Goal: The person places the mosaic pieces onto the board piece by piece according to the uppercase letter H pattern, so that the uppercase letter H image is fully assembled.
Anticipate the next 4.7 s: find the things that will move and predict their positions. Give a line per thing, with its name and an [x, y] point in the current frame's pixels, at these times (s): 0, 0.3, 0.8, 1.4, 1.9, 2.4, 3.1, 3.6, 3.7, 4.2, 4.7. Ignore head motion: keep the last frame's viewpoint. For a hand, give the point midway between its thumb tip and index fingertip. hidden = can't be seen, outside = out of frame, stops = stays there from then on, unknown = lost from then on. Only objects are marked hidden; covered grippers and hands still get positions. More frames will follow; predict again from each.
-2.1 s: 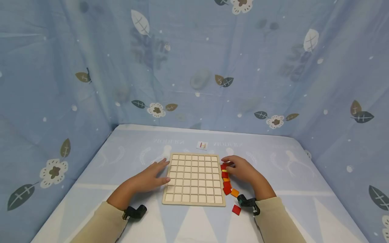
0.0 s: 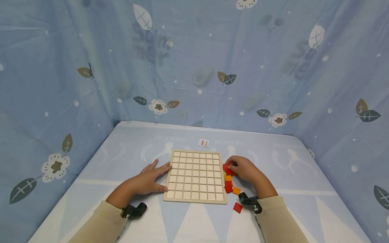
red square mosaic tile: [226, 167] [226, 167] [225, 164] [211, 159] [199, 156] [189, 156] [189, 159] stops
right hand: [225, 168] [226, 167] [225, 163] [211, 157] [199, 154] [190, 154] [189, 157] [188, 158] [188, 158] [188, 158] [194, 157]

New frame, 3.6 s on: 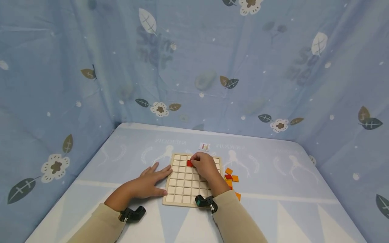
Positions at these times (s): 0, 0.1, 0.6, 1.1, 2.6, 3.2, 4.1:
red square mosaic tile: [229, 177] [229, 177] [229, 177] hidden [231, 175] [234, 176] [224, 170]
right hand: [189, 161] [189, 161] [188, 161] [195, 161] [226, 176] [232, 171] [224, 167]

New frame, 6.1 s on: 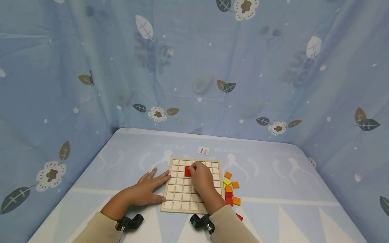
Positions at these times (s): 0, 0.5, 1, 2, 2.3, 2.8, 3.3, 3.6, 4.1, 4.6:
right hand: [187, 169] [187, 170] [186, 172] [214, 171] [224, 181] [230, 190] [228, 195] [229, 196] [232, 194] [233, 188]

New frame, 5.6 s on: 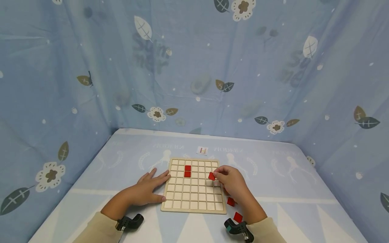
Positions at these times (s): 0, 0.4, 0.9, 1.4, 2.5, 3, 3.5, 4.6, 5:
red square mosaic tile: [212, 176] [197, 174] [188, 178] [187, 181] stops
right hand: [212, 174] [196, 171] [187, 174] [186, 178] [186, 179] [187, 178] [214, 176] [228, 202] [230, 204]

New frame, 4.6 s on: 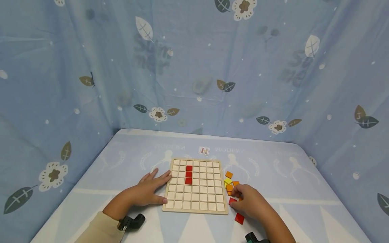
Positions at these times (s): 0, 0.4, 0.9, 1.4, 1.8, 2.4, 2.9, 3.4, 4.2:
red square mosaic tile: [233, 202] [233, 202] [233, 202] [233, 199] [226, 193] [201, 186] [189, 185] stops
right hand: [230, 202] [231, 204] [232, 205] [231, 201] [224, 195] [198, 188] [185, 187] stops

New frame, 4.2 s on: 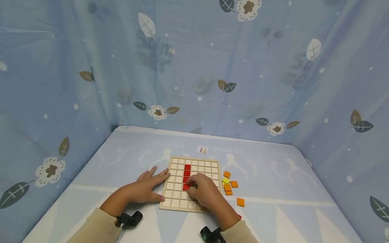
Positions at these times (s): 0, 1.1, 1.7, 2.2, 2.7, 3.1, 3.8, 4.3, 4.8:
right hand: [185, 188] [194, 182] [219, 180] [225, 182] [226, 182] [225, 182] [226, 180] [233, 197] [234, 217]

